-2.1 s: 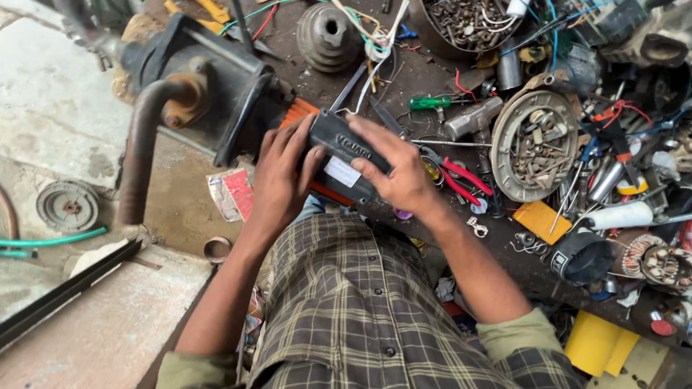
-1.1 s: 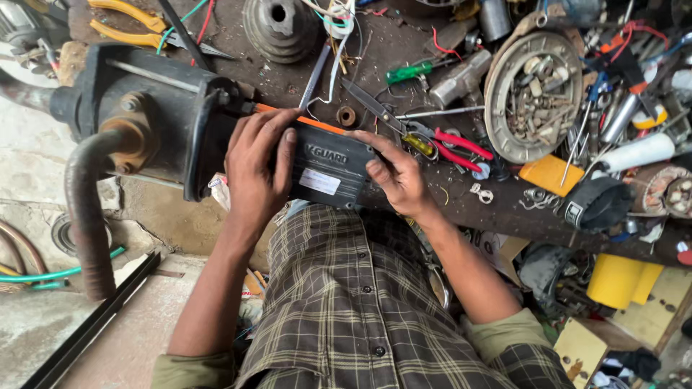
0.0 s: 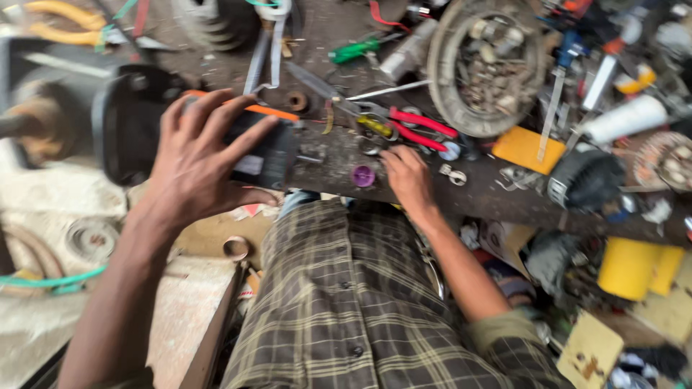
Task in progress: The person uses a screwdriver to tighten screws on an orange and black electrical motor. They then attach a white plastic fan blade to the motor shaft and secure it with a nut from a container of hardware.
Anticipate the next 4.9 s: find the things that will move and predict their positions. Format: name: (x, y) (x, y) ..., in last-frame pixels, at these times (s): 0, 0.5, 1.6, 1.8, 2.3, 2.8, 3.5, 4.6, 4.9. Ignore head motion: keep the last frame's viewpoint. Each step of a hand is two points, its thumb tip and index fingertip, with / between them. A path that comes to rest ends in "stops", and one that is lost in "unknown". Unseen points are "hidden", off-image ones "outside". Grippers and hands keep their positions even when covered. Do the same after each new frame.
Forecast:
orange and black pump motor: (151, 128) (149, 137) (138, 153) (136, 152) (140, 149) (139, 148) (138, 155) (148, 169) (149, 172)
yellow-handled screwdriver: (373, 125) (373, 125) (373, 125) (373, 125) (373, 125) (373, 125) (373, 125) (386, 106) (279, 185)
left hand: (271, 205)/(272, 120) (263, 203)/(282, 133) (265, 216)/(285, 151) (261, 220)/(284, 156) (264, 205)/(287, 158) (262, 204)/(286, 158) (268, 213)/(283, 161) (289, 185)/(252, 161) (293, 184)/(272, 183)
right hand: (384, 162)/(382, 153) (313, 186)/(309, 179) (285, 186)/(284, 178) (284, 191)/(280, 185) (284, 194)/(278, 190) (284, 199)/(279, 197) (273, 209)/(280, 197) (374, 71)/(361, 58) (312, 181)/(284, 180)

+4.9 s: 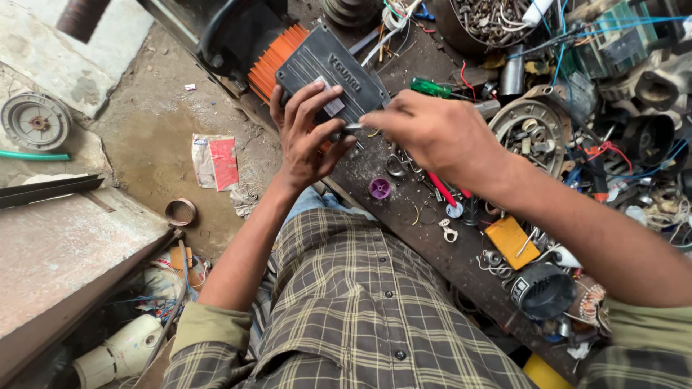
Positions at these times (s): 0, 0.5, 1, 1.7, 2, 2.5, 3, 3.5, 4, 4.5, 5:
left hand: (359, 138)/(343, 128) (356, 138)/(347, 128) (352, 139)/(341, 128) (348, 141)/(340, 121) (344, 146)/(335, 122) (347, 147)/(335, 122) (352, 158)/(275, 80) (349, 155)/(277, 78) (351, 154)/(281, 74) stops
right hand: (394, 135)/(376, 120) (364, 126)/(376, 121) (369, 137)/(379, 135) (351, 138)/(347, 122) (357, 144)/(389, 136) (354, 136)/(389, 139) (387, 153)/(396, 151) (379, 158)/(409, 148) (367, 148)/(386, 132) (363, 148)/(385, 149) (355, 147)/(386, 148)

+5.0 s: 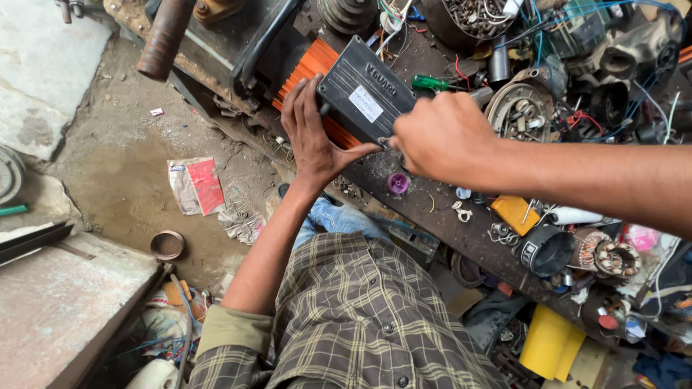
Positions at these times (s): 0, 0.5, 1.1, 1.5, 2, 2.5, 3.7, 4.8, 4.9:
right hand: (395, 141)/(423, 138) (421, 142)/(437, 132) (407, 139)/(418, 135) (401, 141)/(419, 146) (406, 138)/(422, 138) (415, 143)/(440, 134) (398, 143)/(409, 137) (412, 147)/(439, 131) (411, 153)/(439, 141)

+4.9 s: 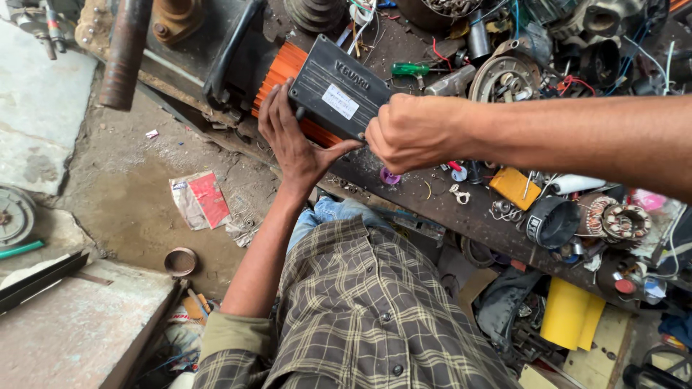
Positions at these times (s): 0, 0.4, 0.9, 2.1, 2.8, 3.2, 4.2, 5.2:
orange and black pump motor: (263, 67) (263, 70) (262, 66) (283, 50) (279, 46) (266, 45) (260, 49) (245, 47)
yellow-handled screwdriver: hidden hidden hidden (413, 121) (415, 77) (363, 41) (345, 35) (337, 18)
small metal screw: hidden hidden hidden hidden (383, 73) (330, 37) (320, 32) hidden
left hand: (360, 145)/(284, 90) (360, 146)/(286, 90) (359, 145)/(283, 90) (371, 146)/(300, 79) (339, 58)/(326, 31) (331, 67)/(323, 42) (325, 61)/(318, 28) (321, 54)/(322, 27)
right hand: (385, 140)/(410, 125) (382, 138)/(399, 134) (374, 135)/(403, 132) (407, 144)/(408, 140) (392, 77)/(392, 73) (336, 41)/(339, 29) (329, 39)/(329, 25) (357, 19)/(355, 14)

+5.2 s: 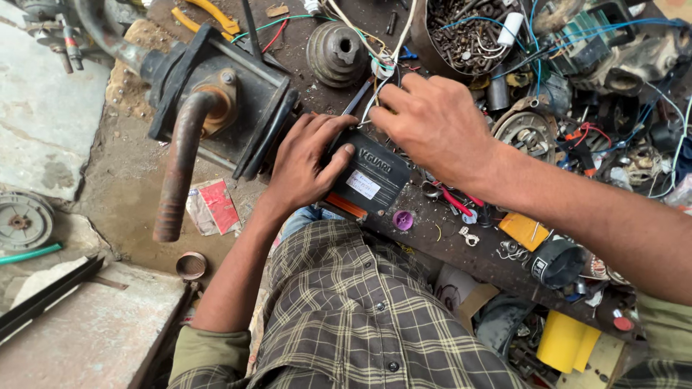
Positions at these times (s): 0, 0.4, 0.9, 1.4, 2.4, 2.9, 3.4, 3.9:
left hand: (350, 150)/(353, 122) (347, 151)/(350, 122) (347, 152)/(350, 123) (349, 154)/(340, 122) (352, 156)/(341, 121) (349, 157)/(338, 122) stops
right hand: (390, 124)/(389, 119) (376, 137)/(383, 119) (377, 128)/(383, 120) (370, 131)/(385, 123) (361, 133)/(387, 120) (365, 123)/(383, 116) (373, 133)/(379, 125) (368, 132)/(361, 118)

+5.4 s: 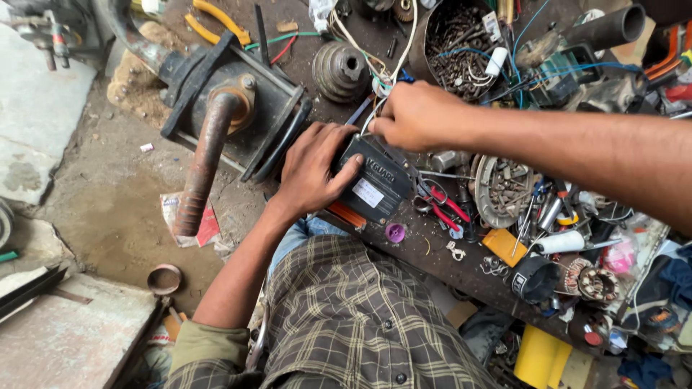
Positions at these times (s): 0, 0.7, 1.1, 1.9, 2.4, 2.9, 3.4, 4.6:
orange and black pump motor: (283, 146) (286, 145) (283, 143) (288, 141) (290, 142) (295, 136) (355, 126) (375, 143)
yellow-handled screwdriver: (371, 134) hidden hidden hidden hidden (415, 135) (511, 223) hidden
left hand: (360, 160)/(353, 129) (360, 161)/(355, 130) (359, 160)/(352, 128) (363, 160)/(359, 125) (364, 163)/(363, 128) (356, 154)/(356, 122) (393, 166)/(376, 117) (393, 150)/(368, 123)
right hand: (374, 132)/(388, 134) (378, 140)/(378, 122) (392, 128)/(398, 110) (400, 138)/(421, 116) (384, 145)/(392, 136) (402, 138)/(395, 126) (502, 210)/(506, 210) (515, 204)/(514, 203)

